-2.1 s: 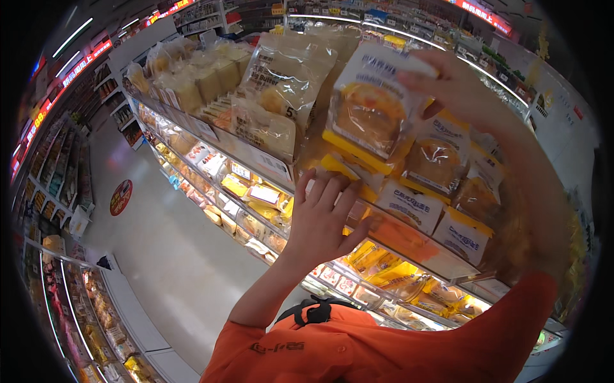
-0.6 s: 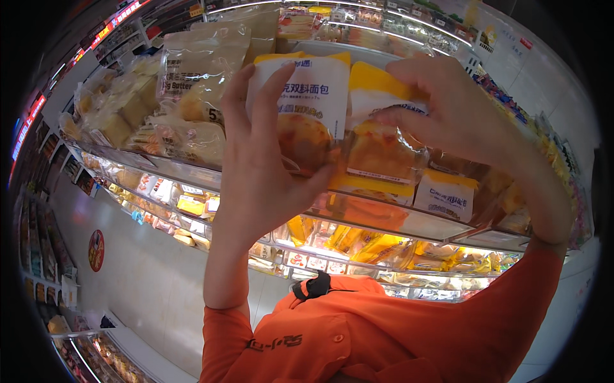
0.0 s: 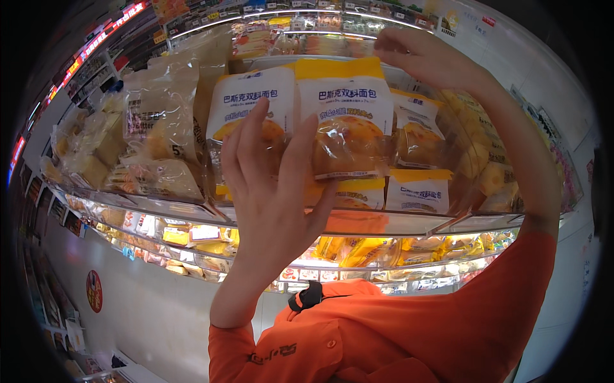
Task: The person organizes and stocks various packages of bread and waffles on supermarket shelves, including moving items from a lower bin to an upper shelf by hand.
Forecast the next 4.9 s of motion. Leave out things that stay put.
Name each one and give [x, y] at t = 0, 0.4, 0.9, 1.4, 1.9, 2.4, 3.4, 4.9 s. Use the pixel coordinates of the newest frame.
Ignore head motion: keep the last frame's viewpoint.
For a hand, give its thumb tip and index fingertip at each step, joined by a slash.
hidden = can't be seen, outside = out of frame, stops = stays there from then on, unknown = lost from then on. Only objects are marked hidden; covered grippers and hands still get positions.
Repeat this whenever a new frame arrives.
yellow and white bread packet: [251, 120] [256, 129] [256, 129] [256, 129] [256, 129] [256, 129] [256, 129] [277, 65]
yellow and white bread packet: [346, 120] [340, 115] [340, 115] [340, 115] [341, 118] [357, 85] [347, 178] [347, 178]
yellow and white bread packet: [418, 131] [421, 132] [437, 98] [435, 162] [441, 164] [441, 164] [347, 87] [347, 124]
left hand: [327, 181]/[313, 119] [342, 126]/[342, 70] [359, 217]/[366, 161] [407, 240]/[404, 192] [400, 236]/[404, 209] [404, 238]/[407, 207] [329, 210]/[313, 176] [309, 214]/[291, 188]
right hand: [380, 56]/[382, 52] [405, 108]/[414, 104] [460, 50]/[458, 42] [426, 133]/[441, 130] [349, 112]/[356, 89] [367, 65]/[372, 54] [358, 46]/[371, 53] [290, 39]/[299, 42]

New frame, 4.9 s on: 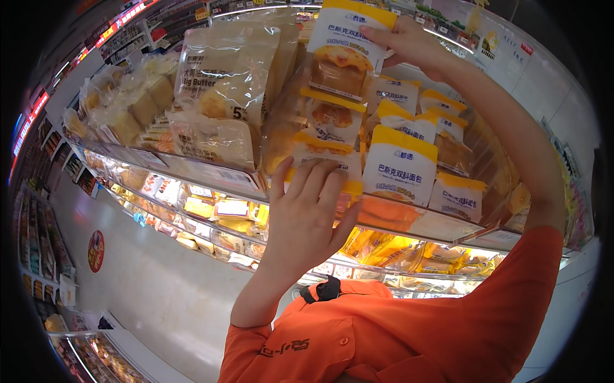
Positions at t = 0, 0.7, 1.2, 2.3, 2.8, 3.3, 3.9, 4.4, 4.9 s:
yellow and white bread packet: [345, 55] [330, 97] stops
left hand: [354, 202]/[342, 174] [358, 205]/[346, 164] [359, 203]/[344, 165] [354, 201]/[341, 170] [350, 205]/[342, 168] [353, 205]/[344, 170] [362, 208]/[355, 164] [281, 239]/[271, 220] [299, 370]/[290, 374]
right hand: [358, 34]/[361, 38] [398, 113]/[381, 78] [453, 138]/[436, 104] [434, 110]/[433, 97] [399, 108]/[403, 105] [392, 103]/[403, 110] [452, 226]/[455, 207] [317, 271]/[316, 265] [224, 293]/[214, 288]

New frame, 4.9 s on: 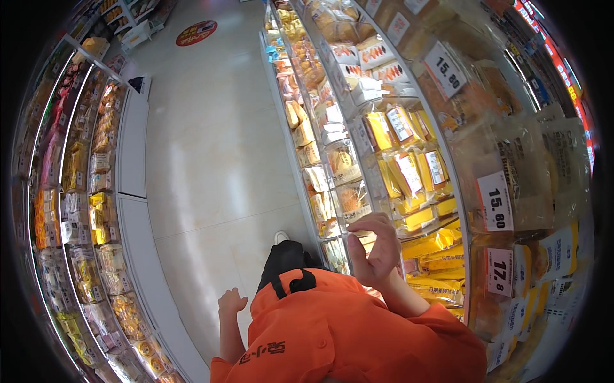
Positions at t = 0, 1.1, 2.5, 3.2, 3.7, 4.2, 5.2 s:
clear flat waffle packet: hidden [499, 57] [503, 109] [500, 118] [499, 113] [499, 117] [500, 76]
left hand: [247, 298]/[235, 290] [411, 77]/[425, 65] [445, 101]/[460, 88] stops
right hand: [353, 235]/[357, 225] [393, 81]/[400, 73] [495, 113]/[510, 104] [493, 126]/[500, 117] [491, 117]/[501, 120] [492, 123]/[501, 123] [503, 79]/[503, 74]

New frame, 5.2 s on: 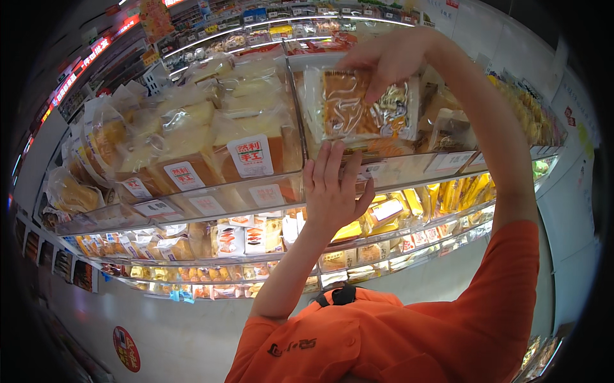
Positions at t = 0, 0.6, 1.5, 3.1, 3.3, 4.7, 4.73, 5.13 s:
clear flat waffle packet: [362, 103] [356, 127] [339, 129] hidden hidden hidden hidden hidden
left hand: [367, 178]/[356, 153] [369, 180]/[357, 154] [370, 180]/[359, 154] [375, 200]/[364, 162] [382, 209]/[377, 177] [249, 204]/[221, 197] [247, 206]/[221, 199] [259, 232]/[246, 222]
right hand: [372, 106]/[345, 90] [331, 122]/[335, 109] [341, 122]/[330, 103] [331, 126]/[319, 101] [347, 136]/[339, 99] [341, 218]/[343, 201] [328, 231]/[329, 219] [298, 228]/[312, 223]

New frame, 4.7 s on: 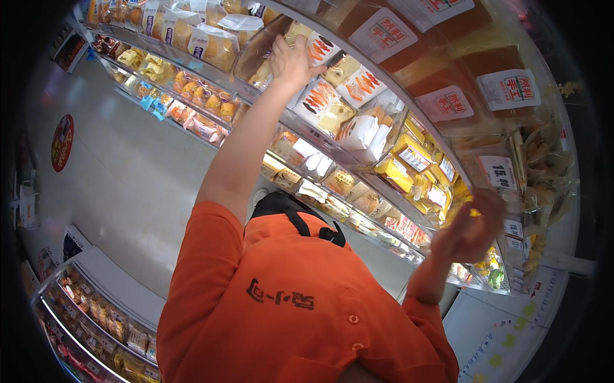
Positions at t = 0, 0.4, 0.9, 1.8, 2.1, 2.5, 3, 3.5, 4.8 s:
white and orange raisin toast packet: [360, 132] [359, 130] [362, 130] [367, 140] [367, 140] [373, 136] [347, 111] [311, 69] [291, 55]
white and orange raisin toast packet: [355, 80] [355, 80] [355, 80] [360, 87] [357, 97] stops
left hand: [324, 68]/[306, 40] [315, 101]/[309, 81] [315, 102]/[310, 80] [313, 92]/[308, 74] [322, 103]/[310, 102] [347, 121]/[336, 107] [327, 76]/[322, 73] [312, 97]/[296, 51] [306, 63]/[287, 54]
right hand: [462, 191]/[476, 186] [366, 135]/[379, 143] [360, 138]/[374, 144] [393, 85]/[396, 83] [388, 104]/[398, 107] [378, 145]/[386, 152] [381, 118]/[379, 117] [328, 73]/[327, 72] [330, 121]/[343, 110]

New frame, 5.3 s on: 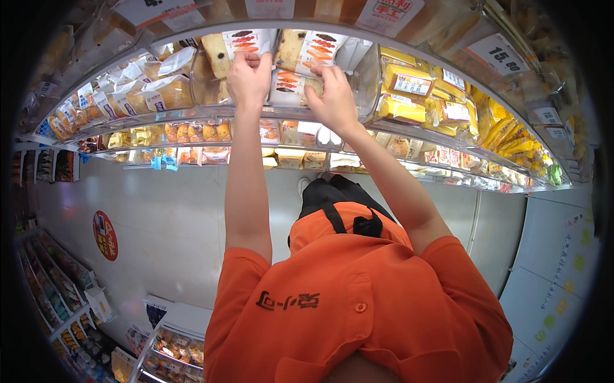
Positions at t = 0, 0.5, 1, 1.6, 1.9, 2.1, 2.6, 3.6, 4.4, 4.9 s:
left hand: [266, 54]/[254, 59] [265, 179]/[254, 173] [283, 254]/[280, 255] [288, 292]/[282, 290] [279, 290]/[272, 286] [275, 306]/[273, 304] [287, 324]/[289, 324] [220, 299]/[222, 299] [166, 266]/[167, 265] [171, 273]/[172, 273]
right hand: [309, 89]/[315, 73] [359, 178]/[360, 171] [384, 236]/[383, 237] [369, 240]/[368, 240] [370, 234]/[370, 233] [350, 243]/[351, 241] [302, 260]/[303, 255] [230, 223]/[233, 220] [194, 175]/[196, 178] [199, 161]/[194, 162]

